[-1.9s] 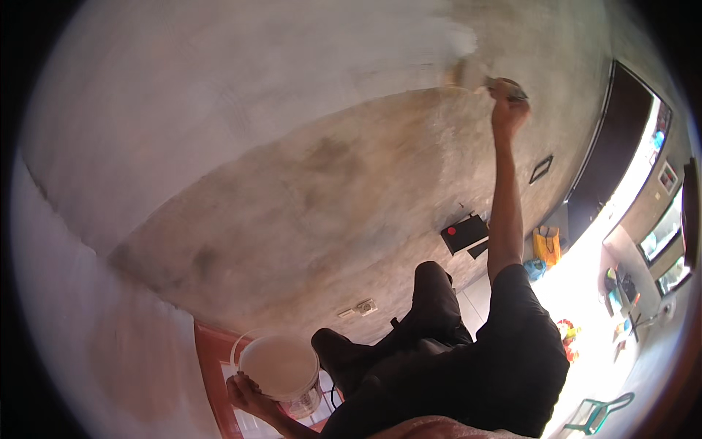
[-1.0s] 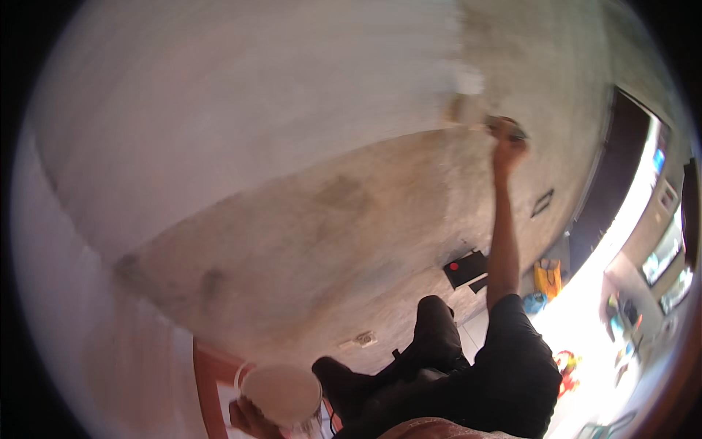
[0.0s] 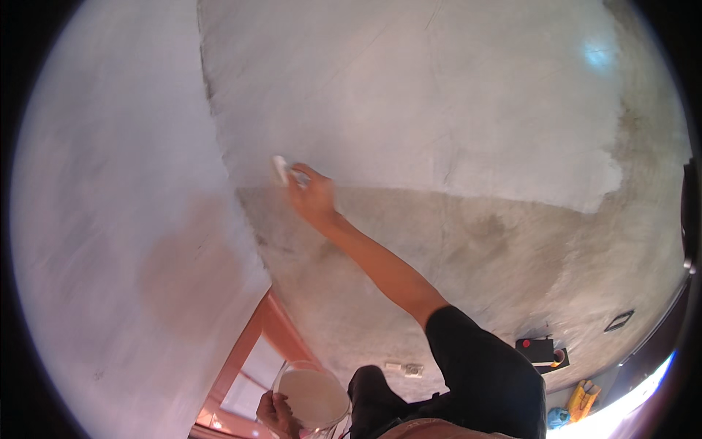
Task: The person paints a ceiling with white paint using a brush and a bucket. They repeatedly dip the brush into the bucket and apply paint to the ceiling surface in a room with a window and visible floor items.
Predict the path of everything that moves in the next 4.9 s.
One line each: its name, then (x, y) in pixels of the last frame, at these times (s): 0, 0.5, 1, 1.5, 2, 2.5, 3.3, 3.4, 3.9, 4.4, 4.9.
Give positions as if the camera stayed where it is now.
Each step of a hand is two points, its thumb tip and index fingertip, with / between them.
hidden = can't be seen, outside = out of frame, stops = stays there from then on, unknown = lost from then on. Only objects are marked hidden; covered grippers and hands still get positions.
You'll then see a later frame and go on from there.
wide paintbrush: (288, 173) (581, 207) (498, 280) (332, 380) (326, 381) (322, 379) (328, 380) (320, 369) (339, 373) (321, 365) (320, 381)
white plastic paint bucket: (313, 399) (326, 379) (328, 378) (321, 390) (322, 391) (320, 391) (314, 384) (316, 386) (318, 380) (317, 387) (305, 379)
left hand: (280, 394)/(288, 403) (292, 376)/(299, 382) (290, 367)/(296, 370) (290, 372)/(299, 379) (295, 370)/(302, 373) (291, 373)/(300, 379) (278, 372)/(288, 379) (279, 372)/(290, 379) (276, 369)/(287, 376) (275, 371)/(286, 380) (260, 364)/(271, 372)
right hand: (291, 177)/(296, 169) (598, 217)/(596, 214) (532, 271)/(525, 263) (342, 376)/(340, 370) (324, 382)/(326, 376) (331, 384)/(328, 374) (336, 373)/(330, 368) (337, 373)/(331, 363) (348, 365)/(343, 362) (341, 371)/(331, 361) (332, 368)/(327, 366)

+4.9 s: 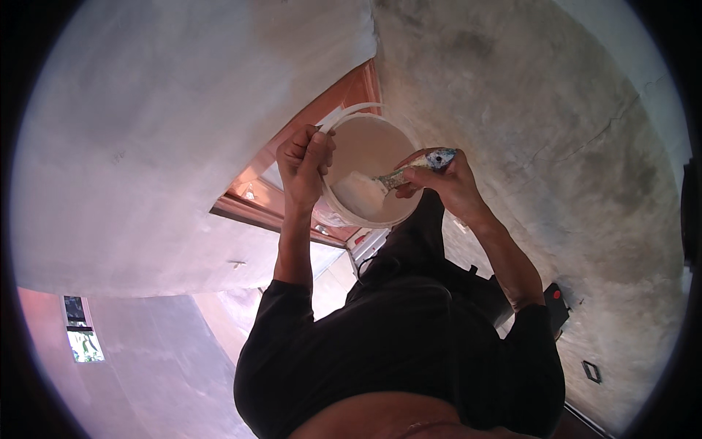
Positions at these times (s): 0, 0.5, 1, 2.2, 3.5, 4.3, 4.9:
wide paintbrush: (386, 182) (418, 150) outside outside outside outside (629, 104)
white plastic paint bucket: (370, 172) (358, 160) (340, 186) (332, 205) (351, 202) (348, 208) (360, 191)
left hand: (320, 132)/(330, 147) (303, 125)/(315, 135) (292, 170)/(305, 176) (287, 188)/(298, 193) (305, 179)/(317, 186) (300, 191)/(312, 199) (314, 169)/(323, 183)
right hand: (410, 172)/(403, 167) (440, 166)/(441, 145) outside outside (508, 4)/outside outside (630, 120)/(637, 117)

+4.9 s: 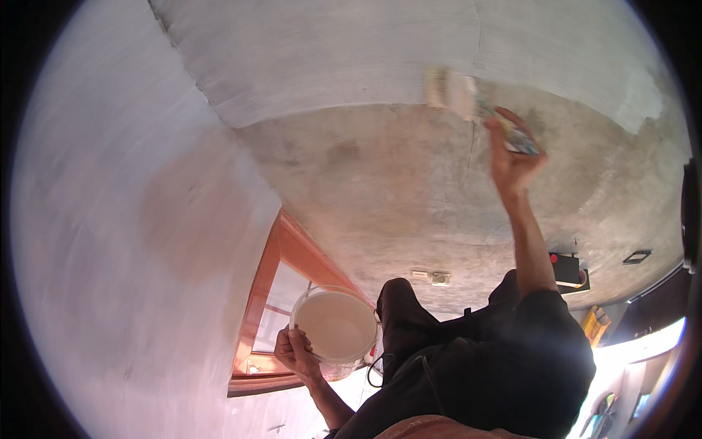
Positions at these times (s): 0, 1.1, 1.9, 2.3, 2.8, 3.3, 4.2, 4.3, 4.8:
wide paintbrush: (480, 108) (547, 134) (294, 102) (572, 137) (523, 124) (623, 152) (624, 154) (648, 174) (630, 140)
white plastic paint bucket: (333, 328) (340, 323) (334, 336) (342, 323) (333, 320) (336, 313) (341, 310) stops
left hand: (290, 331)/(302, 337) (294, 325)/(306, 332) (288, 341)/(302, 348) (293, 321)/(306, 333) (284, 313)/(295, 322) (280, 304)/(290, 322) (281, 295)/(291, 314) stops
right hand: (489, 119)/(493, 110) (551, 149)/(554, 139) (301, 109)/(303, 99) (584, 154)/(589, 144) (518, 148)/(530, 134) (629, 170)/(631, 165) (626, 172)/(632, 165) (648, 186)/(652, 183) (636, 166)/(642, 156)

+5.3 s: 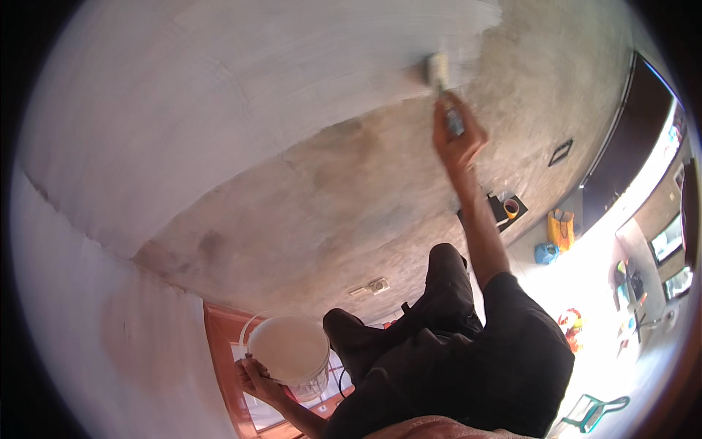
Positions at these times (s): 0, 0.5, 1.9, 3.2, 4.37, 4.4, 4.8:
wide paintbrush: (442, 90) (226, 172) (156, 247) (472, 106) (394, 116) (410, 112) (531, 124)
left hand: (242, 360)/(255, 367) (247, 366)/(261, 370) (271, 375)/(280, 373) (269, 367)/(279, 366) (260, 374)/(273, 381) (259, 374)/(272, 381) (256, 364)/(267, 366)
right hand: (443, 103)/(450, 93) (247, 180)/(245, 164) (161, 247)/(160, 238) (481, 116)/(477, 115) (410, 121)/(410, 114) (427, 117)/(427, 111) (540, 132)/(539, 128)

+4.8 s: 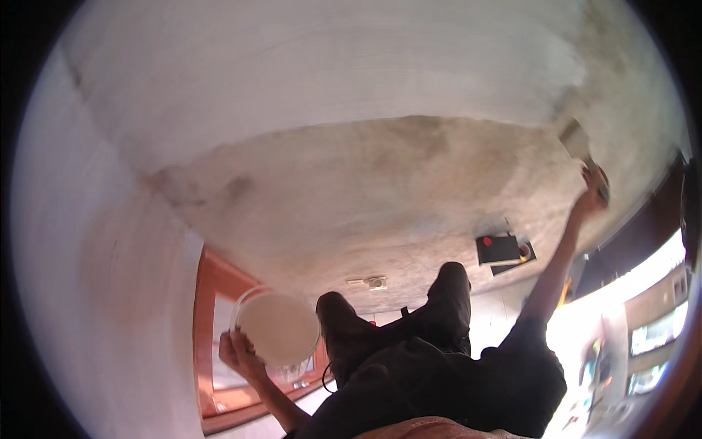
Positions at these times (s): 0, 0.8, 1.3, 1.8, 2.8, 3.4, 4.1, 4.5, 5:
wide paintbrush: (587, 160) (294, 316) (298, 323) (289, 311) (288, 310) (284, 319) (288, 332) (225, 212) (174, 184)
white plastic paint bucket: (278, 331) (286, 334) (289, 336) (290, 338) (285, 335) (272, 336) (266, 341) (262, 357) (271, 379)
left hand: (232, 331)/(243, 337) (241, 321)/(255, 328) (250, 320)/(265, 328) (251, 320)/(265, 326) (243, 327)/(258, 332) (232, 329)/(247, 334) (224, 341)/(238, 344) (229, 361)/(241, 363) (238, 387)/(249, 386)
right hand: (594, 169)/(593, 166) (298, 310)/(295, 302) (296, 320)/(301, 314) (308, 314)/(298, 306) (313, 309)/(300, 303) (298, 314)/(287, 308) (297, 318)/(289, 315) (240, 210)/(236, 202) (178, 187)/(180, 178)

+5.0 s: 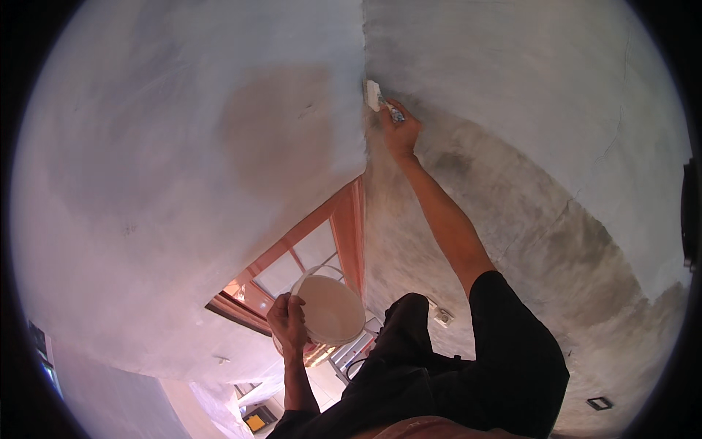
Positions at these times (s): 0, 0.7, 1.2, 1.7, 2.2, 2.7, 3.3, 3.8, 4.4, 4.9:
wide paintbrush: (382, 102) (383, 102) (532, 197) (441, 145) (429, 127) (585, 247) (426, 133) (461, 131) (573, 211) (378, 98)
white plastic paint bucket: (327, 313) (327, 316) (341, 306) (344, 312) (340, 313) (351, 304) (347, 314) (345, 310) (363, 301) (345, 315)
left hand: (293, 295)/(302, 302) (290, 301)/(299, 310) (303, 287)/(311, 298) (309, 294)/(317, 303) (303, 295)/(312, 302) (317, 285)/(324, 293) (309, 295)/(318, 304) (308, 290)/(314, 303) (327, 282)/(333, 292) (307, 298)/(315, 307)
right hand: (384, 107)/(390, 101) (384, 112)/(390, 104) (533, 214)/(541, 208) (444, 157)/(451, 147) (432, 137)/(439, 126) (581, 260)/(589, 252) (427, 147)/(433, 136) (462, 140)/(468, 133) (562, 226)/(573, 217) (380, 105)/(384, 97)

